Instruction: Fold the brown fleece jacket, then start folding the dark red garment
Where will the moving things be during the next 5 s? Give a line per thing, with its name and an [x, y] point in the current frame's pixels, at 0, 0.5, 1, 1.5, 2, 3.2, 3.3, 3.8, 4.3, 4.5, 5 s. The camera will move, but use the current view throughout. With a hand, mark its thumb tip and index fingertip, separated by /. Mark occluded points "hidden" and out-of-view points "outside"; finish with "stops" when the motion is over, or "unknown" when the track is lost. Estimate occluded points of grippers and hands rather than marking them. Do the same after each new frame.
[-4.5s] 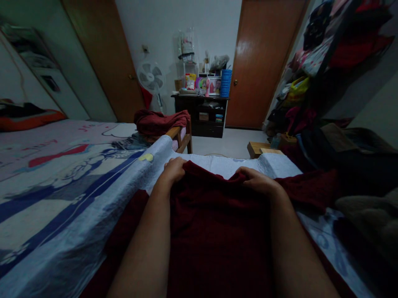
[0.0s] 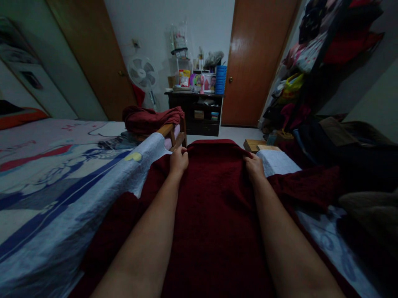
left hand: [187, 154]/[187, 150] [214, 166]/[210, 158] [220, 173]/[210, 160] [221, 175]/[218, 163] [216, 167]/[215, 158] [213, 172]/[206, 162] [204, 167]/[198, 157] [178, 167]/[179, 157] [168, 159]/[168, 155] [170, 161]/[170, 158] [202, 168]/[202, 162]

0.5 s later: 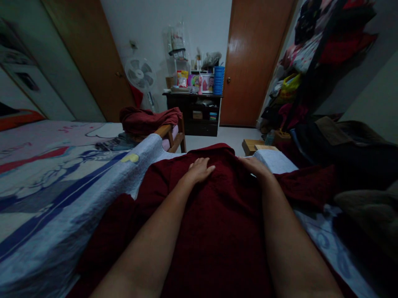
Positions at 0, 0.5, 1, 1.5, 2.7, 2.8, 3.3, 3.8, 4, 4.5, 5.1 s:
dark red long-sleeved garment: [216, 217] [215, 218] [217, 218] [218, 218] [214, 221] [214, 221] [209, 221] [207, 221] [208, 221] [209, 222] [216, 222]
left hand: [212, 166]/[207, 158] [217, 173]/[208, 161] [219, 176]/[216, 163] [214, 168]/[213, 158] [211, 172]/[204, 163] [202, 168]/[196, 157] [176, 167]/[176, 157] [166, 160]/[165, 156] [168, 162]/[168, 159] [200, 169]/[200, 163] [216, 175]/[212, 164]

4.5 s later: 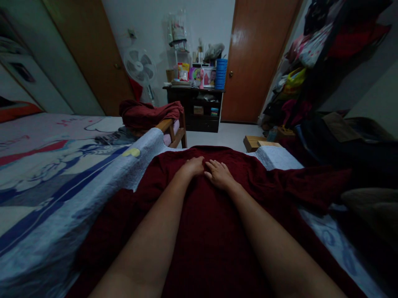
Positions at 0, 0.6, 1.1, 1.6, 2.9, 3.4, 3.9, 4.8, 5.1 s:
dark red long-sleeved garment: [211, 217] [218, 218] [219, 218] [219, 218] [208, 239] [197, 254] [198, 263] [200, 245] [198, 248]
left hand: [202, 164]/[202, 158] [219, 171]/[215, 160] unknown
right hand: [206, 172]/[207, 163] [253, 165]/[255, 163] [256, 163]/[257, 158] [231, 164]/[234, 158] [222, 192]/[225, 180] [197, 209]/[199, 194] [198, 208]/[200, 194] unknown

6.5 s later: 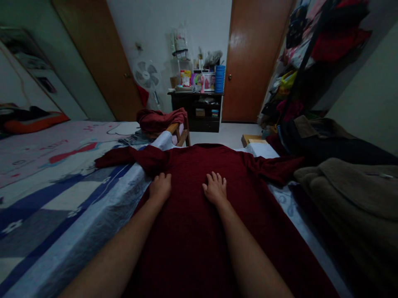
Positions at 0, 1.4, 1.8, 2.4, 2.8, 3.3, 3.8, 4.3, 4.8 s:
dark red long-sleeved garment: [204, 213] [204, 221] [204, 221] [207, 219] [205, 215] [204, 218] [204, 220] [204, 222] [203, 226]
left hand: [169, 181]/[169, 179] [182, 188]/[172, 180] [177, 189]/[170, 179] [195, 202]/[192, 188] [183, 204]/[182, 191] [196, 238]/[197, 217] [178, 253]/[179, 227] [153, 252]/[154, 228] outside
right hand: [203, 185]/[207, 175] [266, 184]/[263, 182] [272, 180]/[267, 179] [228, 190]/[232, 181] [231, 192]/[238, 184] [221, 223]/[223, 207] [236, 248]/[235, 227] [238, 258]/[236, 236] [227, 286]/[220, 264]

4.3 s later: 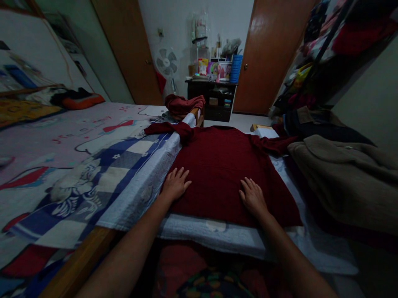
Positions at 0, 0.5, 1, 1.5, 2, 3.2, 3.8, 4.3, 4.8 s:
left hand: [190, 182]/[188, 171] [221, 219]/[225, 209] [219, 203]/[224, 203] [223, 219]/[227, 212] [227, 215]/[230, 213] [217, 212]/[225, 208] [217, 218]/[226, 213] [176, 200]/[188, 194] [200, 190]/[208, 182]
right hand: [241, 191]/[240, 181] [233, 199]/[230, 191] [232, 209]/[230, 208] [233, 205]/[232, 207] [240, 214]/[230, 204] [295, 215]/[281, 206] [230, 201]/[224, 188] [221, 203]/[220, 189] [226, 197]/[220, 188]

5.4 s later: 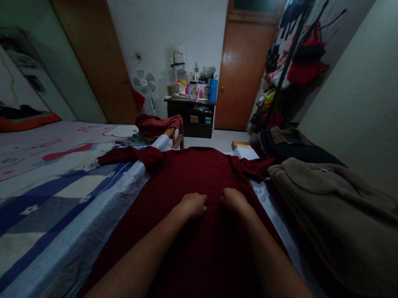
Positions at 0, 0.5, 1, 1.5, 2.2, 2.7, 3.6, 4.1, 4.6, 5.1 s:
dark red long-sleeved garment: [198, 212] [198, 201] [196, 195] [195, 195] [202, 194] [202, 192] [202, 191] [202, 190] [203, 192] [202, 196]
left hand: [205, 207]/[205, 204] [210, 186]/[209, 177] [211, 187]/[208, 177] [206, 167]/[203, 161] [193, 155]/[188, 151] [193, 156]/[188, 151] [183, 153]/[184, 151] [184, 150]/[185, 150] [187, 155]/[186, 149] [189, 156]/[189, 152]
right hand: [222, 197]/[222, 198] [211, 177]/[211, 171] [210, 166]/[211, 160] [211, 164]/[214, 159] [211, 164]/[214, 159] [220, 153]/[220, 151] [221, 155]/[219, 152] [219, 151]/[218, 151] [217, 156]/[215, 151] [214, 157]/[213, 155]

